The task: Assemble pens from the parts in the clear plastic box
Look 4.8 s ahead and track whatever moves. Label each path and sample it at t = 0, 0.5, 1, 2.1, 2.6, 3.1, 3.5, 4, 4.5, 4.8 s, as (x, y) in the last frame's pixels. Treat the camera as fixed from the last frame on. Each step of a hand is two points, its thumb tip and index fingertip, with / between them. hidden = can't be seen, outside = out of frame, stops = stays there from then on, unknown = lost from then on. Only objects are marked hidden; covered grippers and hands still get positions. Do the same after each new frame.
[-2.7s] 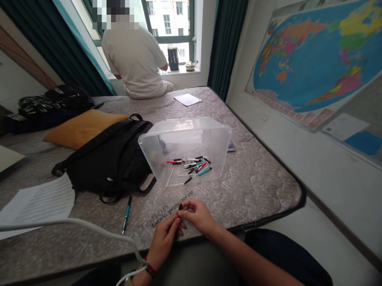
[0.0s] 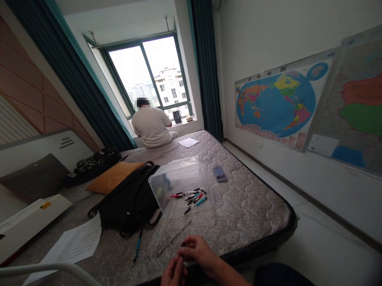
red pen barrel: (181, 264) (182, 258) (181, 256) (184, 248) (192, 231) (188, 242) (184, 246) (185, 254) (180, 255) (182, 256)
black pen grip section: (183, 246) (184, 244) (181, 243) (189, 231) (198, 219) (191, 225) (189, 232) (183, 239) stops
right hand: (181, 252)/(183, 245) (179, 250)/(183, 246) (182, 248)/(180, 243) (187, 232)/(184, 235) (199, 219)/(195, 220) (190, 229)/(186, 226) (186, 236)/(186, 234) (182, 245)/(179, 242) (180, 245)/(179, 240) (181, 243)/(180, 239)

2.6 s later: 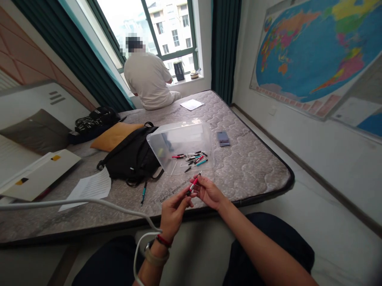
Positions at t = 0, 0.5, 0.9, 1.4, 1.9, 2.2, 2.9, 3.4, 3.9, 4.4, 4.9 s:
red pen barrel: (192, 187) (188, 195) (184, 197) (185, 203) (180, 204) (182, 204) (180, 200) (182, 200) (183, 201) (185, 201) (184, 205)
black pen grip section: (198, 177) (192, 181) (189, 187) (183, 192) (181, 193) (182, 194) (181, 190) (183, 192) (187, 192) (186, 189) (195, 183)
left hand: (190, 198)/(189, 185) (188, 200)/(189, 195) (191, 199)/(188, 195) (188, 205)/(192, 203) (185, 207)/(184, 203) (185, 202)/(186, 204) (182, 198)/(183, 197) (183, 197)/(185, 199) (189, 200)/(189, 199) (187, 200)/(189, 205) (184, 199)/(186, 199)
right hand: (199, 177)/(196, 178) (190, 185)/(186, 182) (186, 190)/(186, 188) (182, 196)/(179, 194) (180, 196)/(179, 192) (181, 195)/(180, 192) (184, 191)/(181, 186) (183, 193)/(180, 185) (182, 195)/(183, 190) (187, 190)/(184, 185) (194, 179)/(193, 177)

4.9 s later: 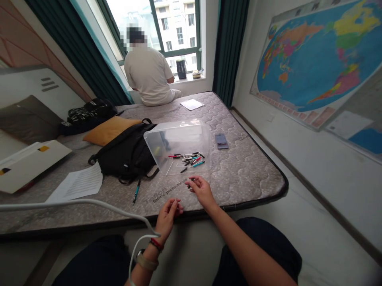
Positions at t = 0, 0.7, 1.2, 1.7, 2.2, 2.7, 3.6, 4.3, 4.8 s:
red pen barrel: (178, 207) (156, 205) (153, 203) (151, 201) (146, 209) (146, 215) (155, 224) (158, 223) (157, 218)
thin white pen refill: hidden hidden hidden (161, 186) (147, 201) (148, 207) (161, 216) (163, 216) (162, 213)
left hand: (178, 201)/(180, 201) (162, 204)/(165, 202) (157, 203)/(162, 201) (154, 199)/(161, 197) (146, 208)/(155, 212) (147, 214)/(156, 219) (159, 221)/(164, 229) (162, 223)/(167, 228) (160, 219)/(167, 215)
right hand: (190, 181)/(189, 179) (196, 167)/(195, 164) unknown

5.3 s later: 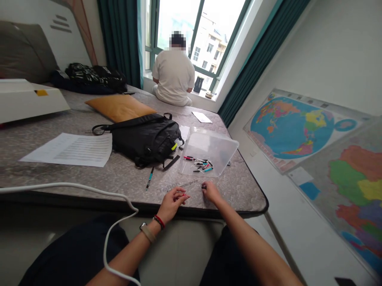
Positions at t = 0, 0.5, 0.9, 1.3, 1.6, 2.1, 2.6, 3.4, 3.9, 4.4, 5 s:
red pen barrel: (178, 196) (177, 193) (178, 194) (178, 193) (178, 193) (178, 193) (180, 195) (180, 196) (183, 195) (186, 198) (188, 202)
black pen grip section: (204, 187) (193, 177) (189, 174) (189, 175) (187, 176) (186, 180) (185, 186) (183, 189) (186, 188) (189, 192) (191, 196)
thin white pen refill: (185, 191) (184, 186) (184, 185) (184, 184) (183, 184) (184, 186) hidden hidden hidden hidden hidden
left hand: (189, 196)/(186, 193) (184, 189)/(182, 189) (184, 190)/(183, 191) (184, 191)/(183, 191) (183, 190)/(183, 191) (185, 190)/(184, 191) (187, 195)/(184, 189) (188, 197)/(186, 192) (188, 196)/(185, 196) (190, 198)/(189, 197) (194, 202)/(194, 203)
right hand: (203, 190)/(202, 187) (196, 176)/(195, 171) (192, 173)/(193, 168) (191, 173)/(192, 168) (189, 175)/(189, 170) (188, 178)/(188, 173) (185, 187)/(185, 182) (183, 189)/(184, 186) (187, 190)/(187, 188) (191, 193)/(189, 188) (192, 195)/(190, 191)

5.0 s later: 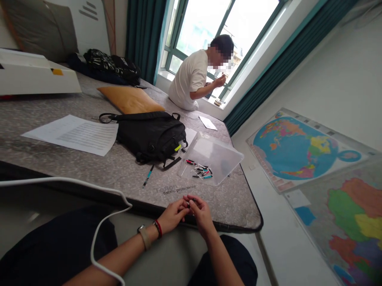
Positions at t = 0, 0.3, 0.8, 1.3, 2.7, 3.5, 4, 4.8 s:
red pen barrel: (184, 207) (185, 209) (184, 209) (183, 210) (186, 213) (187, 217) (189, 226) hidden
black pen grip section: (189, 202) (189, 205) (188, 205) (187, 206) (190, 209) (190, 212) (193, 212) (197, 222)
left hand: (190, 209)/(190, 209) (190, 210)/(191, 211) (190, 211)/(189, 210) (189, 213)/(188, 209) (191, 216)/(187, 213) (191, 218)/(188, 218) (188, 231)/(187, 230) unknown
right hand: (190, 202)/(187, 197) (192, 201)/(188, 200) (190, 203)/(190, 199) (190, 206)/(190, 203) (190, 208)/(191, 206) (192, 214)/(188, 209) (192, 213)/(192, 209) unknown

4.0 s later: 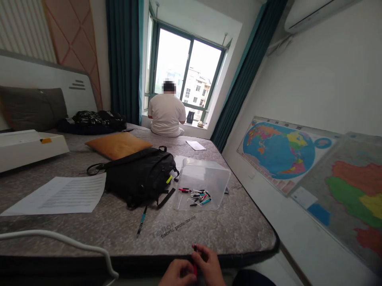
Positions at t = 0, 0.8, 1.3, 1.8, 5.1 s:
red pen barrel: (195, 270) hidden hidden outside hidden
black pen grip section: (195, 250) (202, 262) (206, 270) (202, 278) hidden

